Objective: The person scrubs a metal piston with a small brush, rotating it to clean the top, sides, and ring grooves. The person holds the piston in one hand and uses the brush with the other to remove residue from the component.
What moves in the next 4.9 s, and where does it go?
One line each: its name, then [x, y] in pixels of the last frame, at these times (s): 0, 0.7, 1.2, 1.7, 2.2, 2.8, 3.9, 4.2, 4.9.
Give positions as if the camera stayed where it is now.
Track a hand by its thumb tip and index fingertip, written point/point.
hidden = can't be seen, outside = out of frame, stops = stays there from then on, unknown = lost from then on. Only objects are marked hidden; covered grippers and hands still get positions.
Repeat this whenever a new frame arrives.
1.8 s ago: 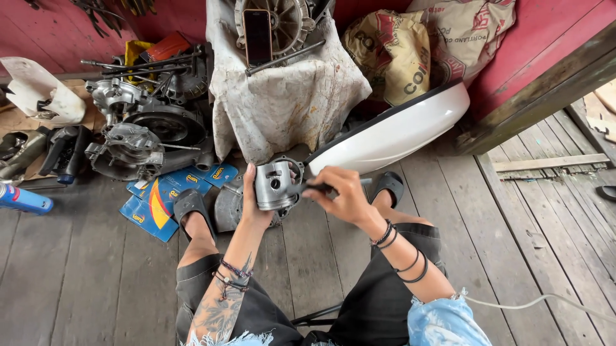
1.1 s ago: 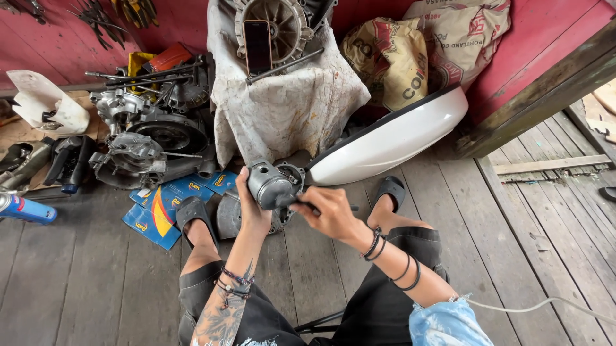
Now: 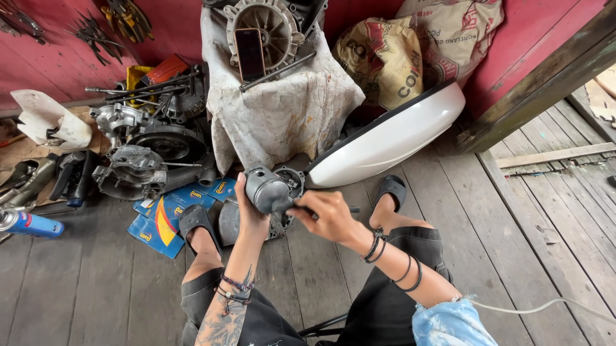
silver metal piston: [268, 191] [268, 193] [268, 190] [267, 193] [267, 193] [269, 198] [275, 198] [279, 196] [283, 198]
small black brush: [312, 209] [311, 216] [320, 198] [323, 197] [323, 207] [325, 194] [325, 191] [331, 193] [337, 199]
left hand: [240, 173]/[263, 172] [240, 172]/[261, 174] [241, 171]/[264, 171] [241, 182]/[262, 180] [245, 185]/[262, 176] [249, 194]/[268, 181] [259, 205]/[270, 182] [282, 218]/[279, 178] [297, 218]/[282, 182]
right hand: [291, 206]/[299, 206] [289, 212]/[297, 211] [300, 196]/[306, 198] [303, 195]/[311, 197] [301, 206]/[311, 207] [306, 197]/[314, 199] [309, 192]/[317, 194] [311, 193]/[321, 194] [317, 197]/[325, 198]

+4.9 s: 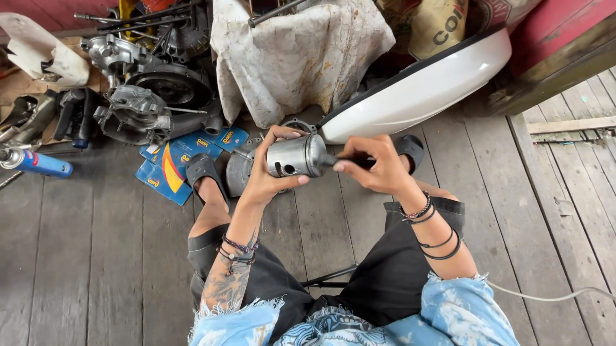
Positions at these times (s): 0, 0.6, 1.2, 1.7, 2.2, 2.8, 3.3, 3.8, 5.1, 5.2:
silver metal piston: [296, 157] [301, 162] [300, 165] [298, 163] [298, 164] [298, 165] [297, 165] [292, 153] [365, 178] [359, 182]
small black brush: [356, 161] [361, 154] [360, 151] [350, 176] [357, 151] [351, 176] [364, 149] [347, 161] hidden hidden
left hand: [311, 179]/[296, 138] [316, 186]/[304, 142] [311, 183]/[304, 146] [312, 183]/[302, 145] [312, 185]/[303, 147] [312, 185]/[304, 148] [309, 189]/[303, 150] [299, 171]/[289, 132] [368, 224]/[378, 186] [366, 230]/[382, 182]
right hand: [334, 158]/[343, 159] [338, 159]/[346, 160] [340, 157]/[348, 159] [330, 178]/[340, 176] [339, 160]/[347, 162] [331, 176]/[344, 177] [339, 154]/[350, 157] [325, 189]/[332, 124] [385, 164]/[357, 128] [370, 153]/[355, 127]

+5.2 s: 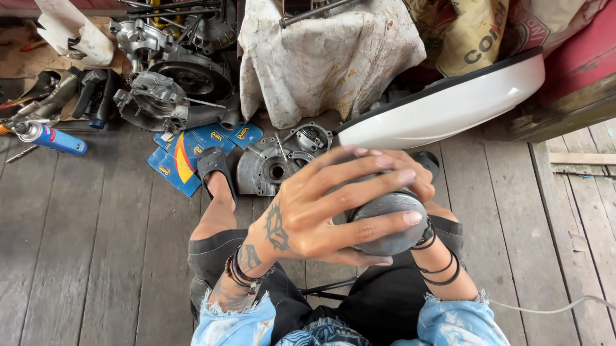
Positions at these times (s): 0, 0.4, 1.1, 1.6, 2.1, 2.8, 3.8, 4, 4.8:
silver metal piston: [383, 209] [380, 204] [379, 227] [388, 202] [375, 224] [351, 193] [344, 194] [345, 205] [326, 217]
small black brush: hidden hidden [421, 246] [421, 245] [421, 244] [450, 173] [413, 212] [425, 231] [415, 231]
left hand: [389, 264]/[411, 216] [384, 272]/[425, 257] [384, 283]/[400, 198] [383, 256]/[425, 250] [387, 286]/[406, 202] [377, 211]/[375, 167] [363, 195]/[374, 177] [385, 206]/[378, 182] [363, 256]/[347, 172]
right hand: [396, 177]/[382, 148] [383, 174]/[370, 146] [385, 185]/[373, 161] [432, 207]/[379, 158] [399, 197]/[369, 162] [468, 185]/[431, 149] [400, 244]/[410, 185] [368, 281]/[405, 146] [356, 249]/[360, 176]

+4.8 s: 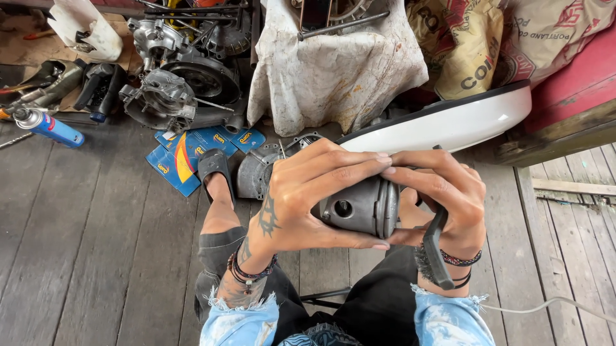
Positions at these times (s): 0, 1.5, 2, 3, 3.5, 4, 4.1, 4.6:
silver metal piston: [357, 205] [364, 213] [366, 216] [386, 240] [385, 228] [381, 228] [384, 230] [392, 233]
small black brush: [438, 221] [451, 225] [446, 223] [462, 228] [465, 235] [463, 239] [464, 239] [480, 234]
left hand: [393, 241]/[385, 161] [387, 266]/[382, 143] [390, 237]/[387, 134] [426, 272]/[413, 212] [404, 259]/[418, 227] [409, 258]/[408, 210] [399, 259]/[409, 215] [406, 260]/[424, 245]
right hand: [381, 237]/[387, 171] [396, 254]/[397, 181] [386, 238]/[394, 184] [422, 246]/[420, 190] [416, 243]/[425, 200] [404, 238]/[423, 210] [411, 234]/[423, 210] [439, 212]/[426, 195]

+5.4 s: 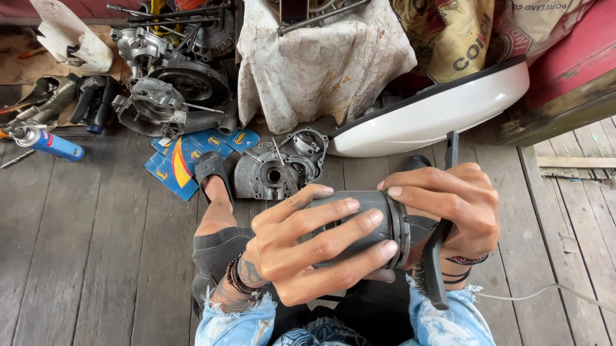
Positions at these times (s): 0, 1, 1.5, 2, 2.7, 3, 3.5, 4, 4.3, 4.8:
silver metal piston: [360, 229] [351, 210] [348, 214] [351, 211] [358, 209] [354, 202] [351, 199] [350, 196] [355, 192] [360, 187]
small black brush: [445, 223] [436, 230] [434, 233] [438, 242] [447, 229] [435, 223] [434, 209] [433, 210] [431, 208] [426, 201]
left hand: [379, 272]/[390, 248] [367, 235]/[383, 226] [379, 246]/[363, 179] [356, 239]/[377, 223] [353, 223]/[379, 209] [366, 234]/[378, 187] [369, 234]/[372, 170] [381, 222]/[354, 157] [388, 226]/[354, 153] [379, 212]/[346, 130]
right hand: [395, 229]/[394, 188] [387, 246]/[380, 173] [383, 247]/[373, 168] [386, 248]/[393, 169] [402, 259]/[381, 170] [377, 264]/[380, 159] [372, 248]/[378, 156] [385, 245]/[368, 145] [390, 246]/[364, 138] [373, 221]/[380, 119]

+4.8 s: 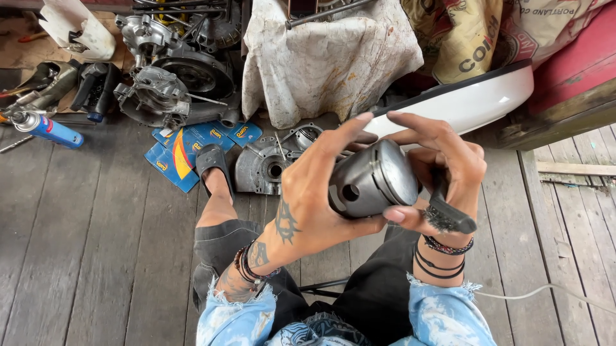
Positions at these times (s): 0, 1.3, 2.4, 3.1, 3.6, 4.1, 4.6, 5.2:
silver metal piston: [372, 180] [372, 165] [388, 194] [376, 186] [368, 176] [364, 175] [367, 183] [364, 177]
small black brush: [440, 195] [443, 178] [462, 164] [458, 173] [447, 158] [421, 212] [451, 170] [442, 182]
left hand: [389, 206]/[361, 122] [392, 203]/[323, 81] [373, 213]/[385, 113] [369, 212]/[385, 111] [376, 199]/[387, 142] [369, 201]/[383, 147] [379, 195]/[396, 159] [375, 197]/[392, 150]
right hand: [386, 213]/[394, 113] [388, 196]/[406, 93] [444, 201]/[406, 85] [423, 203]/[448, 89] [435, 166]/[448, 151] [409, 211]/[411, 193] [428, 172]/[436, 157] [422, 183]/[426, 170]

